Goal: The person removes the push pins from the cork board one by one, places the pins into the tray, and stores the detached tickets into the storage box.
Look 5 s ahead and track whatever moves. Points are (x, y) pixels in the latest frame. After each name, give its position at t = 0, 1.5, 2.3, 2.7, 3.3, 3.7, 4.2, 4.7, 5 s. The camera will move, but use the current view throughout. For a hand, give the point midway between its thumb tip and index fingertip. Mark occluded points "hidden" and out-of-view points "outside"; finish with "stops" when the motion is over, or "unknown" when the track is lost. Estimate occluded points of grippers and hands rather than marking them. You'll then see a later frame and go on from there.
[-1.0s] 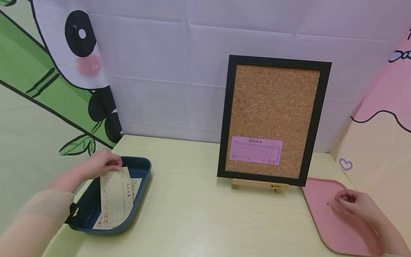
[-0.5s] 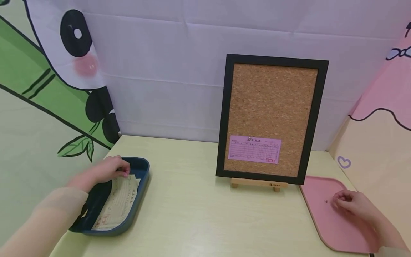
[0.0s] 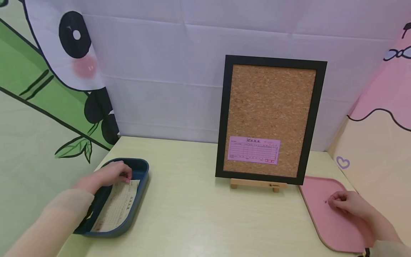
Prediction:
left hand: (125, 180) (137, 156) (160, 150) (175, 147) (199, 149) (211, 149) (221, 147) (225, 142) (227, 141)
right hand: (321, 201) (331, 176) (320, 160) (309, 153) (287, 149) (271, 147) (253, 142) (246, 140) (245, 139)

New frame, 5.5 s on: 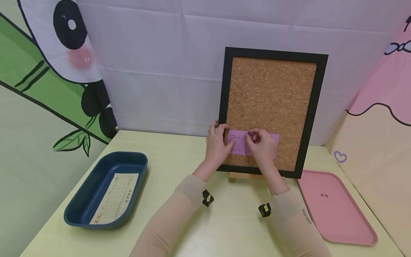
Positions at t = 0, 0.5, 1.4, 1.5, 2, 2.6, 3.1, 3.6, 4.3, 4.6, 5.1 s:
pink paper ticket: (252, 143) (252, 143) (252, 144) (253, 144) (252, 144) (252, 144) (253, 143) (251, 144) (241, 140) (237, 138) (231, 140)
small metal push pin: (248, 133) (248, 134) (247, 135) (247, 135) (247, 135) (247, 135) (248, 136) (251, 136) (261, 135) (270, 132) (290, 130)
left hand: (227, 134) (227, 136) (226, 136) (226, 136) (226, 136) (226, 136) (226, 137) (225, 136) (216, 133) (212, 132) (205, 130)
right hand: (242, 134) (243, 134) (243, 134) (243, 134) (243, 134) (243, 134) (245, 135) (247, 134) (256, 133) (267, 133) (285, 131)

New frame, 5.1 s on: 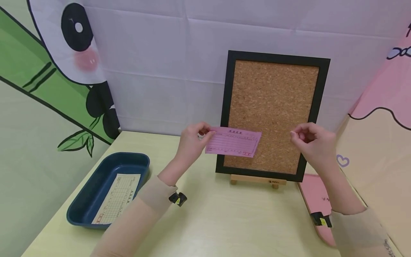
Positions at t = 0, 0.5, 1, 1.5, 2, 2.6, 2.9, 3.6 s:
pink paper ticket: (233, 142) (223, 143) (200, 146) (171, 148) (143, 154) (116, 167) (111, 175) (116, 191)
small metal push pin: (292, 133) (310, 136) (323, 145) (332, 156) (334, 166) (334, 177) (333, 180) (331, 187)
left hand: (208, 132) (197, 131) (174, 132) (147, 132) (125, 137) (105, 145) (104, 151) (119, 168)
right hand: (287, 133) (306, 138) (320, 147) (329, 157) (330, 169) (330, 178) (328, 181) (325, 187)

